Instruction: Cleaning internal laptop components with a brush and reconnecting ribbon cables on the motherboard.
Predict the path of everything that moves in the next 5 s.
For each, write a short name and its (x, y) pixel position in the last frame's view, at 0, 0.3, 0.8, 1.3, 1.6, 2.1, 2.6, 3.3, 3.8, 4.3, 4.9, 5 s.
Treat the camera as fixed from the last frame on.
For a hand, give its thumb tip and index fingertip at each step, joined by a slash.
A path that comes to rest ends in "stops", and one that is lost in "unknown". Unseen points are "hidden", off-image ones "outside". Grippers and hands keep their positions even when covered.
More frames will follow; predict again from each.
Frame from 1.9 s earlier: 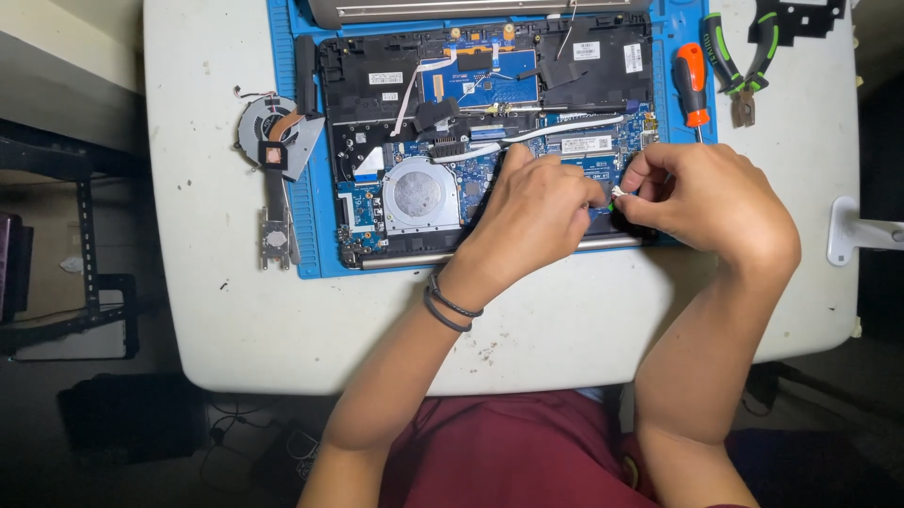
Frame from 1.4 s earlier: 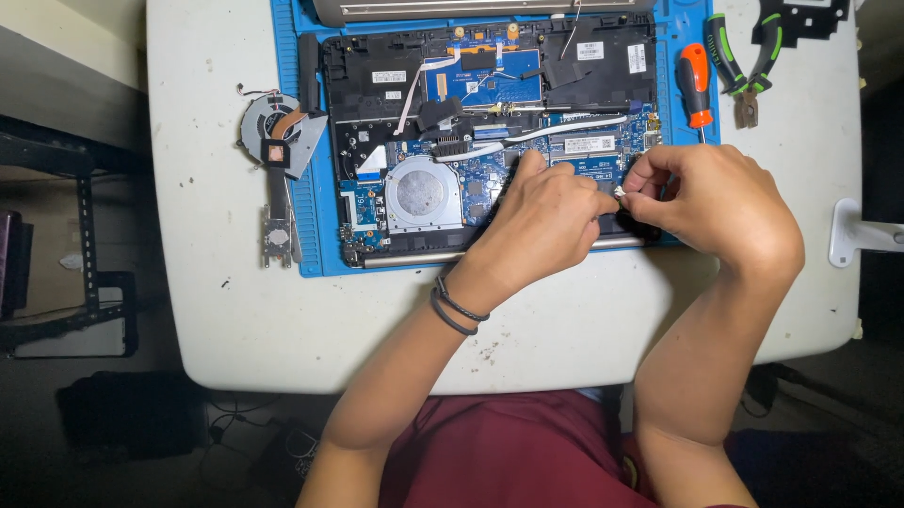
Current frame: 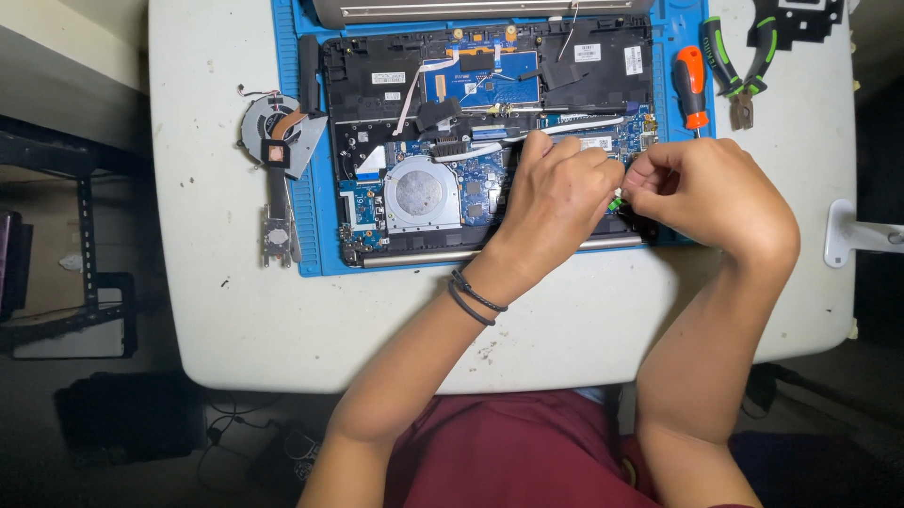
left hand: (601, 176)/(596, 196) (592, 183)/(590, 194) (598, 201)/(600, 218) (597, 196)/(605, 206) (589, 185)/(606, 203) (592, 190)/(601, 218) (600, 194)/(600, 228) (601, 207)/(606, 233) (598, 210)/(600, 237) (600, 218)/(602, 243) (602, 225)/(622, 225) (592, 206)/(611, 207)
right hand: (646, 194)/(644, 206) (626, 206)/(633, 201) (640, 198)/(628, 202) (638, 208)/(634, 198) (642, 199)/(628, 194) (642, 194)/(626, 195) (642, 203)/(627, 194) (644, 199)/(632, 194) (648, 187)/(634, 194) (645, 194)/(633, 197) (647, 201)/(630, 198) (636, 196)/(633, 203)

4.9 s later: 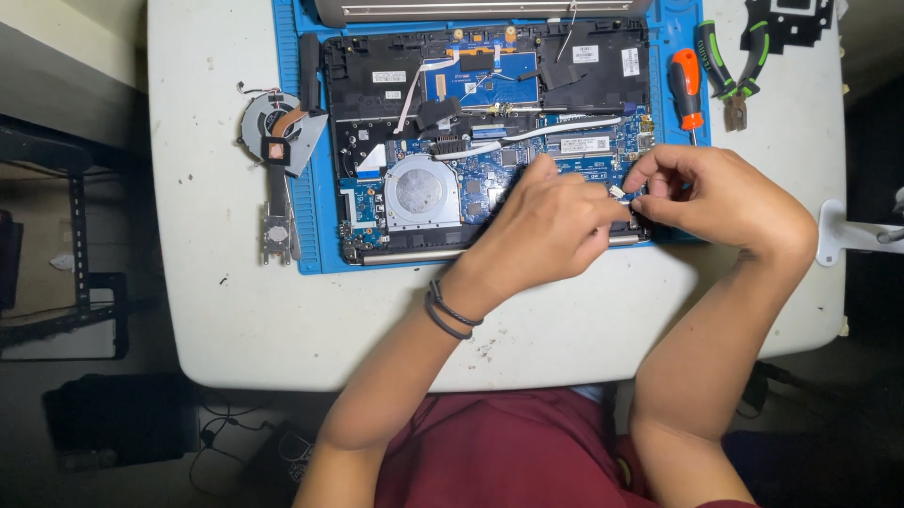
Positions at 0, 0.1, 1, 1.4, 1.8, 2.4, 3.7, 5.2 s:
small green circuit card with white label: (617, 193) (618, 200) (480, 137) (480, 153) (486, 137) (514, 126) (437, 105) hidden
thin black precision screwdriver: (542, 110) (542, 110) (542, 110) hidden hidden hidden (515, 106) (542, 115)
left hand: (600, 223)/(620, 223) (591, 204)/(610, 205) (466, 149)/(492, 126) (458, 169)/(493, 116) (480, 142)/(497, 123) (505, 133)/(510, 129) (424, 96)/(433, 98) (490, 131)/(492, 101)
right hand: (645, 199)/(628, 197) (633, 195)/(630, 201) (592, 161)/(602, 160) (493, 152)/(490, 148) (500, 135)/(495, 135) (528, 126)/(525, 128) (567, 103)/(553, 96) (594, 96)/(561, 101)

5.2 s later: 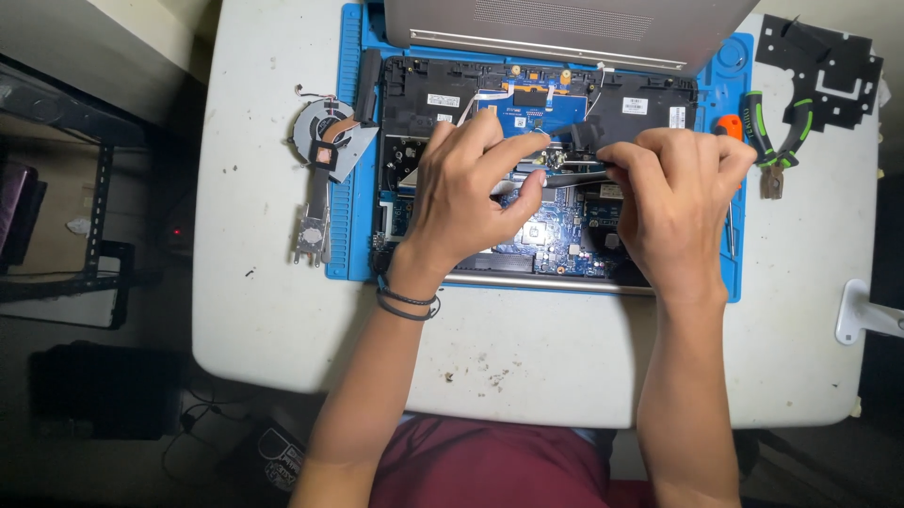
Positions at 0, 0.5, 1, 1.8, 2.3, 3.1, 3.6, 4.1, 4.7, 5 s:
thin black precision screwdriver: (590, 161) (599, 164) (608, 165) (616, 144) (595, 167) stops
left hand: (537, 169)/(544, 141) (511, 149)/(502, 154) (496, 138)/(498, 145) (527, 170)/(531, 129) (543, 169)/(549, 145) (550, 176)/(552, 181) (550, 177)/(550, 177) (541, 173)/(557, 183) (549, 168)/(552, 176) (547, 168)/(550, 179)
right hand: (644, 151)/(611, 151) (659, 164)/(618, 152) (658, 161)/(632, 160) (675, 153)/(642, 145) (653, 152)/(617, 154) (667, 164)/(617, 159) (662, 157)/(621, 161) (656, 157)/(617, 161) (672, 165)/(619, 160) (672, 165)/(620, 161)

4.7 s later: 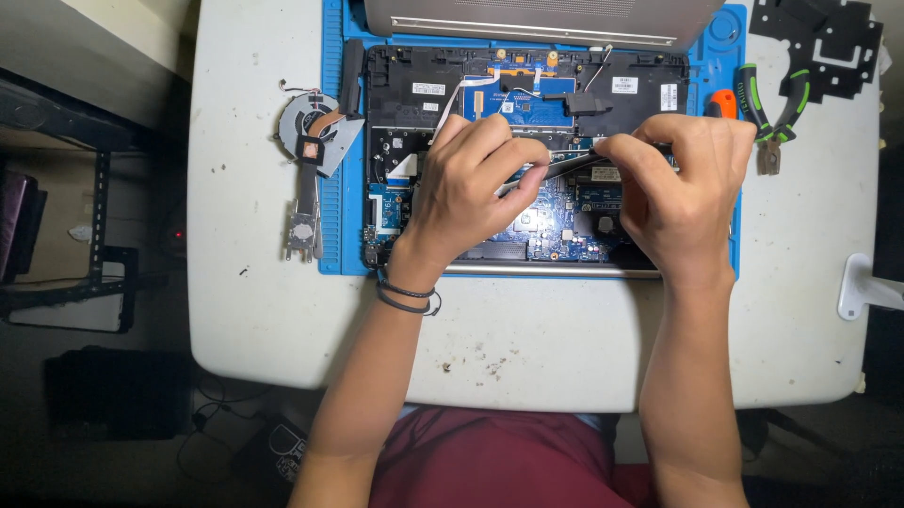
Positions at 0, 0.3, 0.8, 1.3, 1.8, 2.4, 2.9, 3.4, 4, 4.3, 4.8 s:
thin black precision screwdriver: (585, 152) (586, 149) (583, 148) (587, 148) (585, 150) (583, 153) (581, 156) (606, 141) (630, 134) (619, 136) (628, 134)
left hand: (536, 153)/(538, 161) (534, 153)/(537, 164) (527, 154)/(534, 164) (535, 154)/(532, 149) (538, 154)/(535, 155) (538, 168)/(545, 156) (535, 159)/(538, 167) (544, 165)/(548, 172) (489, 124)/(497, 128) (498, 126)/(508, 123) (502, 129)/(509, 129)
right hand: (660, 143)/(605, 141) (660, 143)/(607, 142) (634, 132)/(602, 142) (654, 137)/(607, 144) (631, 143)/(608, 145) (643, 139)/(606, 153) (645, 150)/(602, 156) (646, 127)/(631, 137) (685, 129)/(676, 130) (676, 133)/(661, 132) (691, 131)/(675, 128)

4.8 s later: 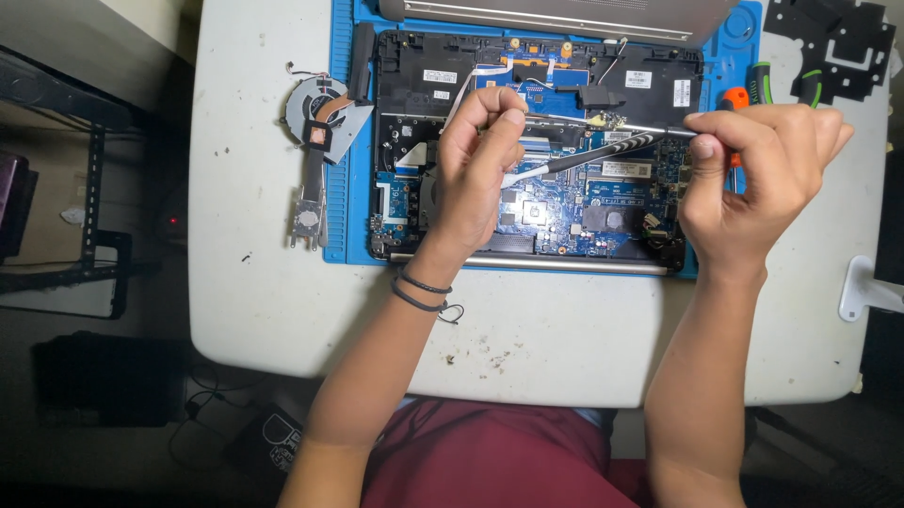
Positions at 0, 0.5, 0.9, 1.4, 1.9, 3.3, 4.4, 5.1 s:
small green circuit card with white label: hidden (483, 131) (476, 123) (476, 111) (477, 100) (423, 147) (415, 141) (416, 148)
thin black precision screwdriver: (644, 128) (657, 126) (651, 130) (625, 135) (618, 136) (587, 145) stops
left hand: (517, 119)/(524, 119) (517, 122)/(529, 112) (494, 131)/(515, 106) (483, 141)/(523, 99) (480, 103)/(512, 79) (413, 144)/(427, 130) (398, 141)/(424, 123) (400, 152)/(421, 134)
right hand: (710, 126)/(692, 124) (719, 126)/(694, 126) (710, 127)/(688, 130) (686, 124)/(668, 141) (670, 123)/(656, 145) (630, 128)/(624, 148) stops

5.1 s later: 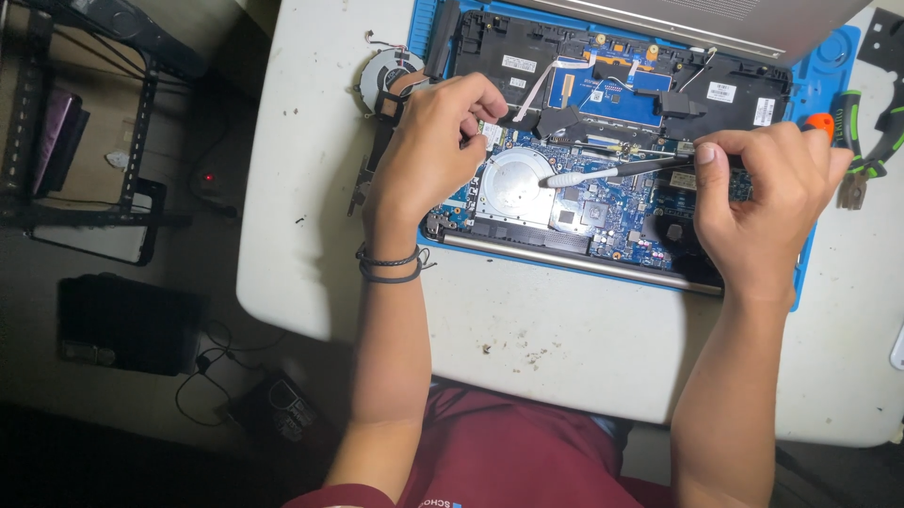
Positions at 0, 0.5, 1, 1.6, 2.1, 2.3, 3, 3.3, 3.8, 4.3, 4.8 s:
thin black precision screwdriver: (664, 154) (662, 153) (660, 154) (662, 154) (653, 156) (654, 155) (649, 151) (618, 132) (600, 136) (601, 138) (586, 135)
left hand: (471, 134)/(497, 118) (467, 134)/(496, 118) (470, 132)/(487, 120) (471, 132)/(489, 130) (463, 131)/(484, 139) (466, 131)/(487, 136) (459, 122)/(485, 129) (453, 125)/(485, 131) (459, 120)/(486, 134) (456, 126)/(479, 127) (444, 123)/(477, 122)
right hand: (716, 141)/(703, 162) (715, 142)/(703, 161) (715, 142)/(704, 159) (714, 142)/(703, 159) (703, 143)/(694, 164) (703, 142)/(693, 162) (702, 139)/(690, 158) (689, 143)/(655, 131) (673, 137)/(637, 134) (671, 131)/(637, 136) (681, 134)/(619, 124)

